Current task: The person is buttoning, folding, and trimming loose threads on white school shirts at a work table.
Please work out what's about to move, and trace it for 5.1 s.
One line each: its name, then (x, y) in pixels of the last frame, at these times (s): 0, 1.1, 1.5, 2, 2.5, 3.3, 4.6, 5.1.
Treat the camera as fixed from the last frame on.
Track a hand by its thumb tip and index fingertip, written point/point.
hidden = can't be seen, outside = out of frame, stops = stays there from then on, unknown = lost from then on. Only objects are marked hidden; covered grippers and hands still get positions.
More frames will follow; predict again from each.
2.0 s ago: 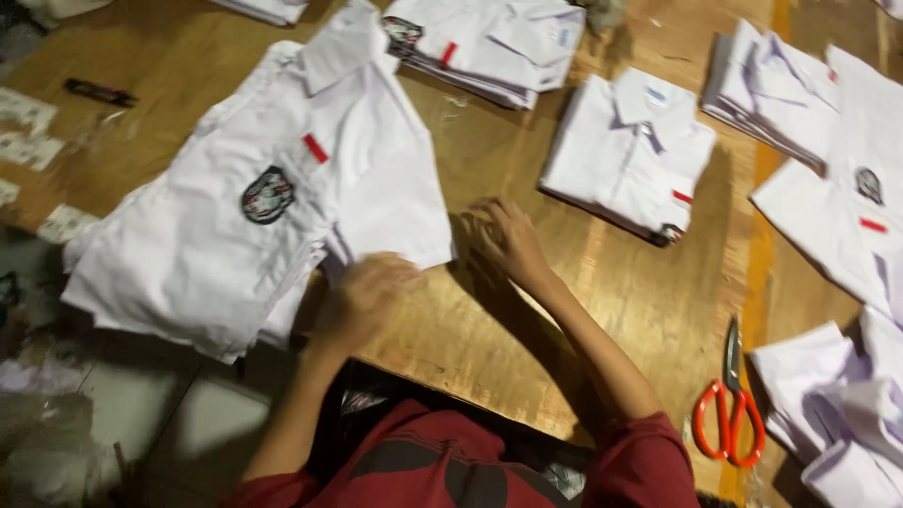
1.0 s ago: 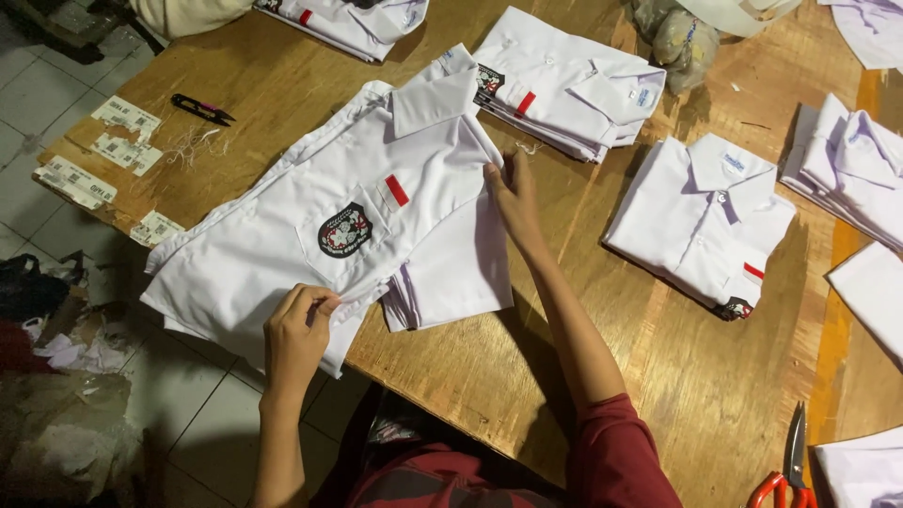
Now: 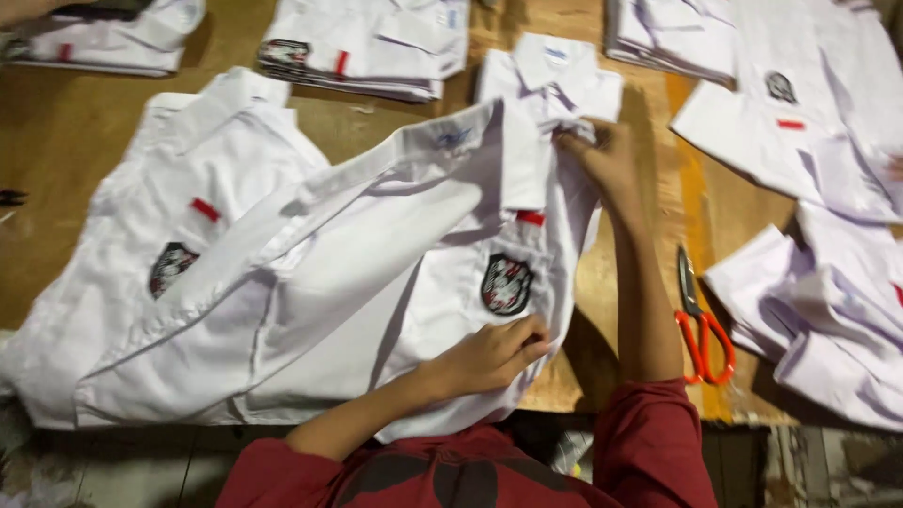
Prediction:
white school shirt with badge: (395, 289) (519, 300) (532, 294) (527, 288) (540, 281) (533, 277) (526, 267) (521, 267)
left hand: (546, 350)/(539, 345) (505, 239)/(472, 232) (542, 177)/(541, 153) (550, 196)/(533, 192) (520, 190)/(595, 186) (528, 148)/(536, 156) (386, 340)/(379, 339) (403, 339)/(382, 357)
right hand: (559, 139)/(558, 131) (575, 216)/(590, 231) (629, 191)/(630, 194) (567, 205)/(570, 179) (533, 314)/(535, 294) (521, 341)/(533, 333) (600, 382)/(607, 352) (621, 359)/(617, 351)

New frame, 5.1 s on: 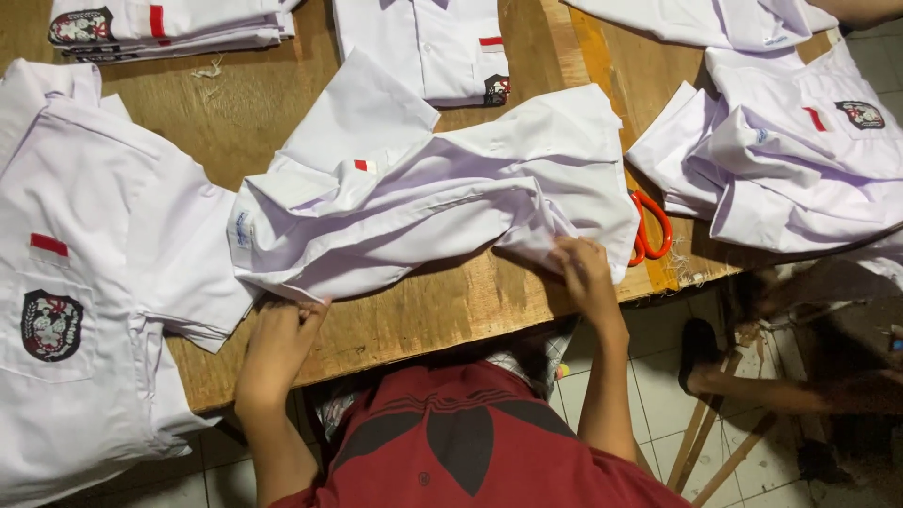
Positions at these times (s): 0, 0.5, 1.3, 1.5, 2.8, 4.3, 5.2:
white school shirt with badge: (430, 195) (444, 191) (447, 245) (447, 248) (438, 262) (432, 234) (433, 223)
left hand: (327, 307)/(313, 331) (372, 269)/(307, 251) (248, 336)/(222, 317) (246, 278)/(239, 248) (308, 113)/(287, 125) (395, 234)/(405, 203) (377, 184)/(378, 181)
right hand: (560, 257)/(553, 250) (687, 204)/(684, 197) (663, 238)/(667, 228) (653, 213)/(654, 202) (581, 150)/(573, 133) (559, 153)/(559, 153) (681, 201)/(680, 183)

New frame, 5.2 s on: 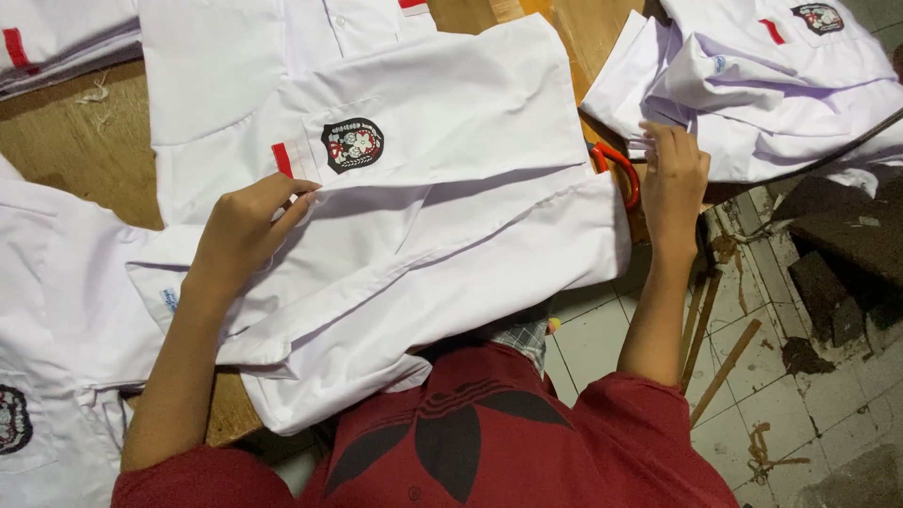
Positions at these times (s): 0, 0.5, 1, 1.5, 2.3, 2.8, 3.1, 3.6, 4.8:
white school shirt with badge: (388, 223) (381, 221) (379, 221) (382, 223) (379, 222) (384, 218) (375, 216) stops
orange-handled scissors: (612, 167) (612, 167) (612, 167) (612, 167) (612, 167) (602, 154) (594, 157) (607, 164) (632, 211)
left hand: (316, 196)/(317, 192) (312, 192)/(309, 184) (332, 217)/(332, 213) (352, 230)/(352, 228) (370, 247)/(368, 245) (417, 240)/(408, 234) (416, 251)/(406, 240) (410, 251)/(408, 245) (419, 232)/(424, 235)
right hand: (645, 148)/(642, 130) (447, 245)/(443, 237) (465, 218)/(462, 217) (434, 246)/(435, 241) (512, 199)/(510, 194) (595, 167)/(607, 159) (573, 172)/(599, 157) (599, 171)/(621, 177) (625, 233)/(657, 210)

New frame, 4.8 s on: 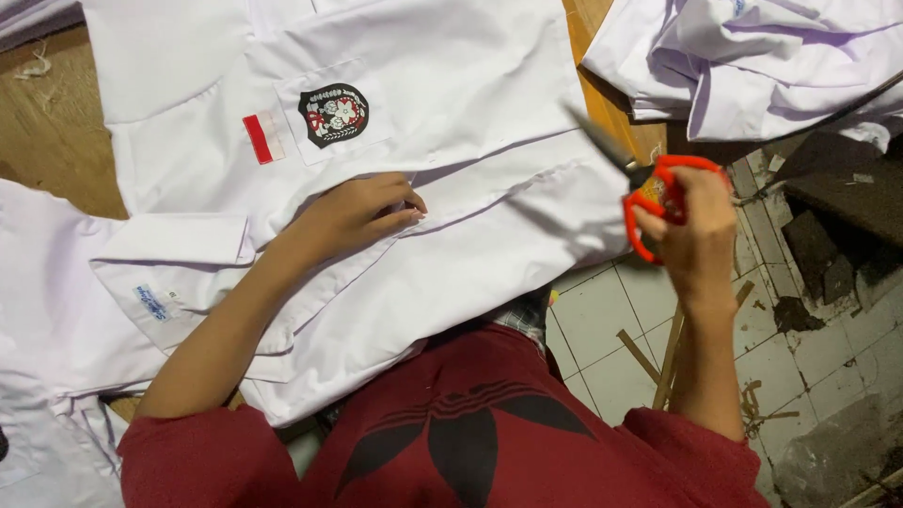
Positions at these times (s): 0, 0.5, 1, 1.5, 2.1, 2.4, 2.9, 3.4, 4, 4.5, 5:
orange-handled scissors: (643, 181) (548, 243) (536, 241) (529, 240) (524, 243) (520, 239) (516, 239) (517, 240) (517, 237) (554, 226) (578, 226)
left hand: (415, 213)/(420, 216) (433, 224)/(429, 215) (431, 216)/(418, 211) (437, 224)/(422, 213) (432, 214)/(418, 207) (434, 212)/(416, 204) (431, 208)/(415, 199) (431, 214)/(420, 207) (428, 210)/(424, 206) (426, 197)/(412, 196) (466, 201)/(457, 190)
right hand: (634, 205)/(670, 179) (547, 263)/(566, 228) (542, 278)/(553, 228) (541, 271)/(552, 230) (534, 272)/(542, 236) (530, 268)/(539, 234) (527, 267)/(535, 232) (528, 270)/(536, 234) (530, 267)/(537, 233) (560, 256)/(575, 221) (579, 252)/(598, 215)

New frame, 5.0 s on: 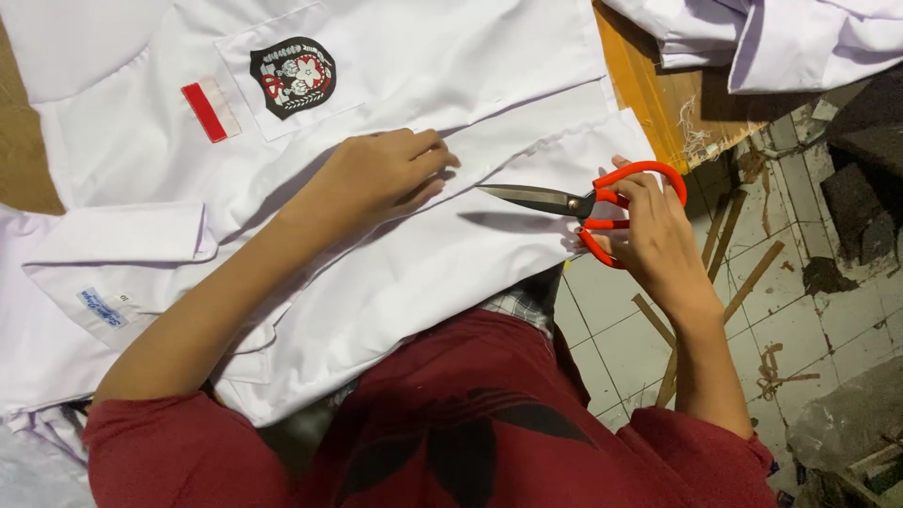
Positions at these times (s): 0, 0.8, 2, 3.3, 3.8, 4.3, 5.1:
orange-handled scissors: (586, 206) (582, 208) (559, 213) (543, 201) (617, 155) (597, 161) (598, 157)
left hand: (449, 181)/(439, 167) (447, 174)/(429, 175) (450, 177)/(431, 174) (444, 163)/(427, 164) (459, 147)/(457, 133) (468, 85)/(455, 106) (488, 84)/(472, 88)
right hand: (588, 233)/(611, 190) (582, 237)/(606, 197) (561, 243)/(579, 201) (550, 231)/(565, 194) (602, 177)/(630, 151) (589, 184)/(610, 158) (597, 185)/(627, 149)

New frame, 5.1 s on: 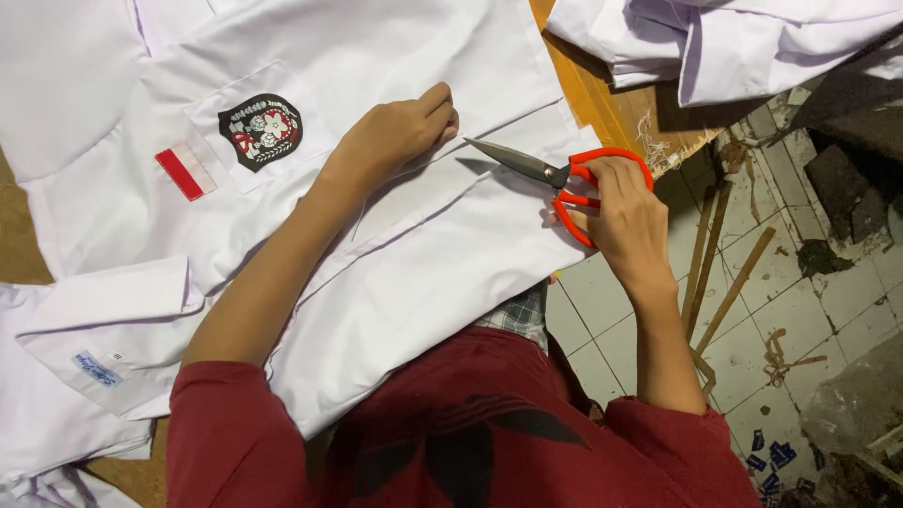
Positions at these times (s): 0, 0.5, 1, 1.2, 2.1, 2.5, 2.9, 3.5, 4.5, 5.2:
orange-handled scissors: (563, 178) (567, 176) (560, 172) (555, 166) (551, 160) (573, 159) (575, 150) (599, 143) (584, 105) (578, 98)
left hand: (450, 120)/(435, 124) (451, 122)/(435, 126) (454, 116)/(438, 125) (457, 120)/(440, 125) (444, 108)/(439, 117) (466, 159)/(450, 157) (464, 201)/(476, 162) (471, 196)/(470, 128) (406, 228)/(434, 235) (403, 252)/(465, 273)
right hand: (566, 204)/(588, 169) (555, 207)/(592, 164) (562, 202)/(590, 170) (554, 197)/(586, 164) (550, 190)/(586, 166) (570, 188)/(591, 166) (573, 179)/(593, 162) (599, 171)/(621, 153) (584, 130)/(622, 81) (538, 107)/(541, 100)

